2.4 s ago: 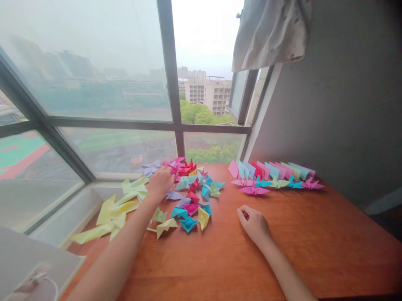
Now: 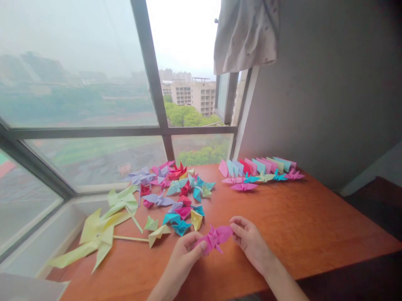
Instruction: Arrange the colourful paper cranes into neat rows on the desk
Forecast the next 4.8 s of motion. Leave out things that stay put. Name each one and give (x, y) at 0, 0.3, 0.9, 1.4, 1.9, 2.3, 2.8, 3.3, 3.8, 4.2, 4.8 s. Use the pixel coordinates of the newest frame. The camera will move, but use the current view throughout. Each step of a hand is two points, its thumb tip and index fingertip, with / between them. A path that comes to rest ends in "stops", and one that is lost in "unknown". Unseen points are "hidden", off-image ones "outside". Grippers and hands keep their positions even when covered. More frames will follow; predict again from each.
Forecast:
magenta paper crane: (214, 238) (207, 230) (250, 203) (267, 189) (263, 185) stops
lavender paper crane: (158, 200) (158, 200) (158, 200) (158, 200) (158, 200) (158, 200) (158, 200) (158, 200) (158, 200) (156, 194) (221, 238)
left hand: (208, 242)/(206, 250) (204, 235)/(204, 243) (210, 243)/(209, 253) (211, 243)/(210, 254) (211, 243)/(210, 255) (210, 244)/(210, 254) (212, 246)/(211, 255) (176, 212)/(179, 213) (150, 196)/(148, 194) (151, 192)/(151, 192) (209, 240)/(207, 242)
right hand: (231, 225)/(230, 223) (226, 238)/(224, 237) (257, 210)/(257, 213) (270, 194)/(271, 197) (264, 189)/(265, 192) (263, 189)/(264, 192) (262, 191)/(264, 195) (240, 212)/(240, 218) (241, 211)/(241, 217) (242, 210)/(241, 216) (233, 235)/(229, 228)

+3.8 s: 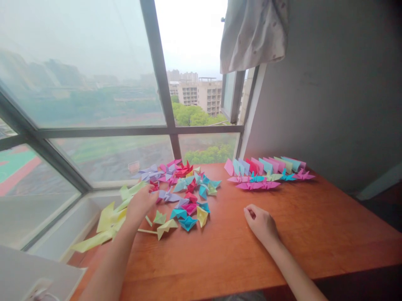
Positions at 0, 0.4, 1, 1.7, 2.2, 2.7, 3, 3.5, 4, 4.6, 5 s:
lavender paper crane: (166, 196) (164, 189) (225, 233) (227, 247) (225, 242) (218, 232) (218, 232) (218, 231) (217, 230) (238, 220) (293, 189)
left hand: (158, 192)/(157, 190) (159, 188)/(159, 187) (214, 234)/(212, 237) (223, 251)/(219, 263) (220, 246)/(217, 256) (216, 240)/(219, 237) (217, 244)/(222, 237) (218, 244)/(222, 237) (215, 238)/(217, 238) (219, 242)/(221, 251) (222, 243)/(222, 252)
right hand: (246, 209)/(246, 215) (247, 209)/(247, 214) (238, 232)/(234, 225) (233, 240)/(233, 237) (246, 227)/(243, 227) (223, 244)/(223, 235) (223, 241)/(222, 237) (222, 241)/(222, 238) (228, 254)/(227, 250) (248, 231)/(245, 230) (299, 198)/(300, 202)

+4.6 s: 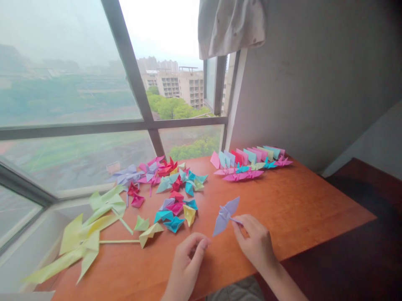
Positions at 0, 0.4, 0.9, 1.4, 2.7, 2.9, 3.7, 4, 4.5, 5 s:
lavender paper crane: (225, 215) (274, 177) (270, 173) stops
light blue paper crane: (167, 182) (167, 182) (167, 182) (167, 182) (167, 182) (167, 182) (168, 180) (174, 186) (217, 232) (213, 239)
left hand: (208, 242)/(211, 250) (211, 242)/(212, 250) (210, 243)/(211, 253) (211, 243)/(210, 254) (161, 192)/(162, 192) (160, 187)/(159, 189) (165, 189)/(160, 196) (173, 194)/(172, 198) (214, 242)/(211, 251) (207, 246)/(205, 254)
right hand: (237, 224)/(233, 224) (280, 185)/(281, 188) (272, 176)/(273, 179) (270, 175)/(270, 177) (230, 203)/(227, 204) (229, 204)/(226, 206) (229, 203)/(226, 204) (227, 200)/(225, 202) (224, 218)/(222, 214) (222, 224)/(220, 220)

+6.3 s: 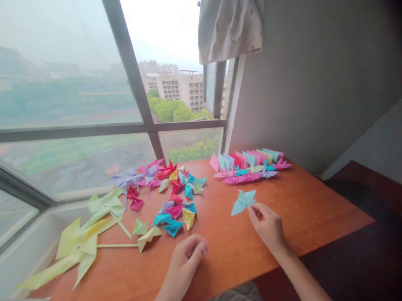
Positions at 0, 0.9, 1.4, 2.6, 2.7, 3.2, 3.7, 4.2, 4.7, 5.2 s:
light blue paper crane: (244, 201) (280, 172) stops
lavender paper crane: (129, 178) (129, 178) (129, 178) (129, 178) (129, 178) (129, 178) (140, 172) (150, 167) (210, 218) (210, 237)
left hand: (206, 243)/(207, 254) (209, 243)/(209, 256) (210, 243)/(209, 256) (207, 243)/(208, 255) (203, 240)/(204, 252) (148, 181)/(148, 185) (152, 177)/(146, 179) (148, 172)/(148, 175) (200, 222)/(199, 231) (205, 242)/(203, 252)
right hand: (248, 210)/(249, 212) (284, 177)/(284, 178) (283, 176)/(282, 177) (228, 203)/(225, 202) (224, 206)/(221, 206) (222, 209)/(217, 210) (222, 209)/(217, 210) (222, 208)/(217, 210) (226, 202)/(220, 205) (218, 234)/(216, 230)

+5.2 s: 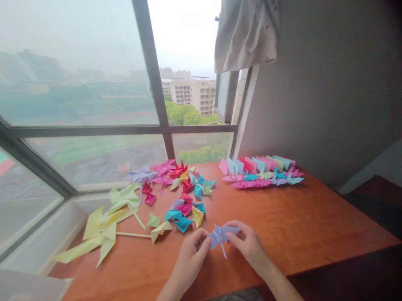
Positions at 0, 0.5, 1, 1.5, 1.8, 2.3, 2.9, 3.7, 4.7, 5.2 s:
lavender paper crane: (219, 235) (216, 234) (214, 230) (238, 203) (243, 194) stops
magenta paper crane: (163, 180) (163, 180) (163, 180) (163, 180) (163, 180) (163, 180) (163, 180) (163, 180) (187, 191) (205, 200)
left hand: (214, 239)/(212, 248) (211, 238)/(208, 250) (211, 237)/(208, 247) (213, 240)/(213, 254) (214, 243)/(212, 257) (215, 245)/(213, 258) (215, 247)/(213, 258) (194, 215)/(196, 220) unknown
right hand: (226, 233)/(224, 229) (237, 221)/(235, 218) (220, 245)/(219, 243) (244, 210)/(246, 215) (247, 199)/(249, 202) (245, 197)/(246, 199) (243, 196)/(245, 198) (233, 214)/(235, 221) (235, 213)/(235, 219) (235, 209)/(227, 207)

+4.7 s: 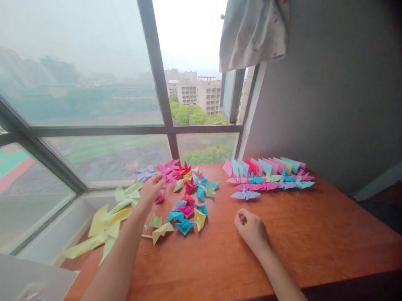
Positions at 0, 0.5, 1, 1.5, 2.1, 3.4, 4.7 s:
magenta paper crane: (189, 194) (207, 203) (217, 242) (218, 253) (208, 241) (266, 194) (266, 194)
right hand: (238, 217)/(239, 223) (238, 213)/(230, 211) (224, 240)/(224, 234) (231, 248)/(230, 241) (214, 258)/(212, 258) (267, 199)/(268, 202) (266, 199)/(267, 201)

